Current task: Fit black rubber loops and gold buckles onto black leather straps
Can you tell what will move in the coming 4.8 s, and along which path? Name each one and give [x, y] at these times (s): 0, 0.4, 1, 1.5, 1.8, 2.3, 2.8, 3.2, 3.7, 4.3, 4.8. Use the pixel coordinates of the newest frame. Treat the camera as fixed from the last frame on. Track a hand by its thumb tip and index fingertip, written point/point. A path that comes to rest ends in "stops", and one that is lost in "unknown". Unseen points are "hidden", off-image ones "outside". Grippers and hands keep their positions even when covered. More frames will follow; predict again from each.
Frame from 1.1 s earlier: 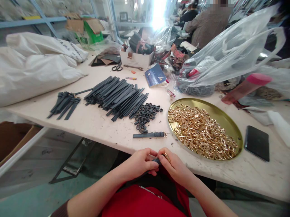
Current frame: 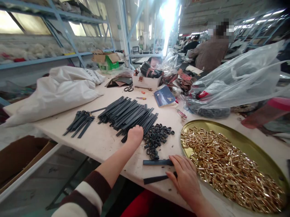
black leather strap: hidden hidden [175, 176] [153, 169] [145, 163] [146, 175] [164, 167] [169, 179] [167, 163] [168, 160] [163, 166]
black rubber loop: hidden hidden hidden hidden hidden [167, 143] [173, 161] [177, 175] [169, 161] hidden hidden
left hand: [140, 130]/[141, 131] [141, 129]/[140, 130] [150, 178]/[148, 176] [150, 161]/[150, 150] [143, 151]/[145, 146] [149, 162]/[152, 153] [163, 170]/[165, 179] [171, 182]/[173, 176] [168, 164]/[167, 173] [175, 165]/[170, 170] [174, 171]/[168, 174]
right hand: [166, 170]/[169, 157] [168, 169]/[170, 156] [184, 178]/[183, 175] [158, 180]/[157, 178] [162, 167]/[157, 160] [168, 144]/[169, 146] [175, 163]/[174, 159] [171, 183]/[171, 170] [190, 144]/[189, 147] [182, 170]/[178, 175] [176, 177]/[174, 172]

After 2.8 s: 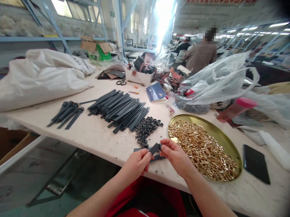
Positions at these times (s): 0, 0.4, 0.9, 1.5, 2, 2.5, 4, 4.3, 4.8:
black leather strap: [152, 151] [156, 160] [155, 148] [156, 145] [151, 149] [151, 151] [157, 162] [159, 164] [154, 161]
black rubber loop: [160, 146] [163, 156] [157, 146] hidden hidden hidden hidden hidden hidden
gold buckle: hidden hidden hidden [162, 152] [158, 153] [158, 154] [157, 165] [157, 169] [153, 161]
left hand: [151, 153]/[153, 161] [157, 162]/[159, 158] [156, 148]/[155, 156] [161, 148]/[157, 153] [160, 153]/[155, 156] [157, 155]/[155, 158] [156, 165]/[154, 169] [158, 168]/[155, 172] [157, 166]/[153, 163]
right hand: [161, 147]/[161, 144] [158, 162]/[158, 153] [175, 134]/[174, 137] [167, 153]/[164, 157] [162, 157]/[160, 154] [161, 158]/[156, 151] [161, 161]/[160, 164] [163, 162]/[161, 166] [159, 159]/[157, 165]

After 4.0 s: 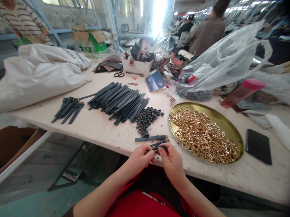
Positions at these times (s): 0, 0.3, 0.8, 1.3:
black leather strap: [156, 149] [158, 150] [153, 148] [142, 135]
left hand: [156, 151]/[153, 155] [157, 153]/[155, 158] [156, 152]/[152, 150] [146, 133]/[145, 137]
right hand: [160, 147]/[159, 150] [162, 148]/[160, 152] [158, 145]/[156, 151] [153, 121]/[153, 123]

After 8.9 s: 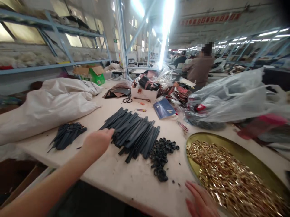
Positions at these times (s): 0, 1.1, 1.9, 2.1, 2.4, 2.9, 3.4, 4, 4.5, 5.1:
black leather strap: hidden [180, 203] [175, 216] [186, 192] [192, 203] [191, 203] [184, 185] [190, 204] [195, 206] [199, 213]
black rubber loop: hidden hidden [183, 169] [197, 186] [199, 195] [199, 198] hidden hidden hidden hidden
gold buckle: hidden hidden hidden hidden hidden hidden hidden [201, 197] [192, 208] [196, 216]
left hand: [107, 137]/[113, 133] [178, 185]/[178, 184] [181, 206]/[183, 194] [185, 198]/[186, 204] [191, 209]/outside [193, 212]/[191, 200] [180, 189]/[184, 196] [192, 205]/[192, 216] [195, 216]/[195, 215] outside
right hand: [184, 198]/[181, 184] [195, 165]/[191, 162] [183, 168]/[184, 171] [200, 181]/[197, 183] [203, 198]/[198, 190] [198, 201]/[194, 197] [199, 156]/[202, 158] [203, 193]/[192, 189] [197, 210]/[196, 210] [201, 215]/[199, 216]

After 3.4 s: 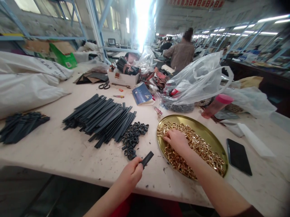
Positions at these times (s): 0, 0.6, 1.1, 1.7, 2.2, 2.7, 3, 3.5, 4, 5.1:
black leather strap: [145, 160] [145, 178] [149, 181] [151, 186] [152, 187] [150, 185] [147, 181] [136, 161] [133, 156] [141, 181]
gold buckle: hidden [155, 167] [146, 177] [148, 183] [150, 185] [147, 179] [145, 179] hidden hidden [138, 173]
black rubber loop: hidden hidden hidden hidden hidden hidden hidden [147, 126] [149, 140] [147, 175]
left hand: [141, 164]/[144, 169] [146, 174]/[146, 183] [147, 182]/[148, 182] [152, 186]/[147, 189] [151, 188]/[148, 191] [149, 183]/[146, 186] [149, 183]/[142, 189] [138, 163]/[138, 167] [136, 155]/[136, 159] [142, 177]/[141, 170]
right hand: [166, 135]/[168, 137] [155, 163]/[149, 161] [148, 177]/[150, 178] [153, 181]/[152, 183] [154, 179]/[153, 185] [152, 179]/[150, 180] [145, 179]/[148, 181] [149, 127]/[145, 126] [149, 136]/[145, 141] [155, 165]/[148, 175]

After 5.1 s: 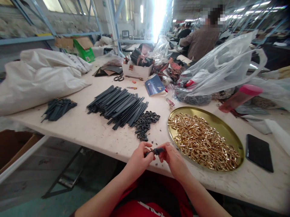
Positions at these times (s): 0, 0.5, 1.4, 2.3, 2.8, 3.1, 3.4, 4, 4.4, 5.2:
black leather strap: [153, 152] [153, 160] [157, 161] [159, 161] [148, 154] [151, 152] stops
gold buckle: [149, 149] [155, 156] [165, 155] [168, 156] hidden hidden hidden [164, 143] [164, 143] hidden
black rubber loop: [157, 151] [157, 160] hidden hidden hidden hidden hidden [160, 144] [160, 144] hidden
black leather strap: hidden hidden hidden hidden hidden [136, 122] [151, 162] [139, 155] [138, 144] [153, 163]
black rubber loop: hidden hidden hidden hidden hidden hidden hidden [155, 123] [155, 123] [158, 144]
left hand: [153, 153]/[152, 148] [154, 159]/[152, 157] [156, 163]/[154, 163] [159, 165]/[159, 172] [134, 118]/[133, 119] [137, 128]/[135, 131] [155, 166]/[154, 171] [145, 143]/[148, 142] [142, 142]/[145, 138] [148, 167]/[159, 170]
right hand: [165, 143]/[158, 152] [157, 160]/[155, 159] [158, 156]/[161, 154] [162, 153]/[156, 156] [158, 144]/[157, 142] [163, 142]/[163, 135] [159, 141]/[157, 142] [155, 124]/[155, 123] [156, 126]/[157, 127] [156, 144]/[157, 142]

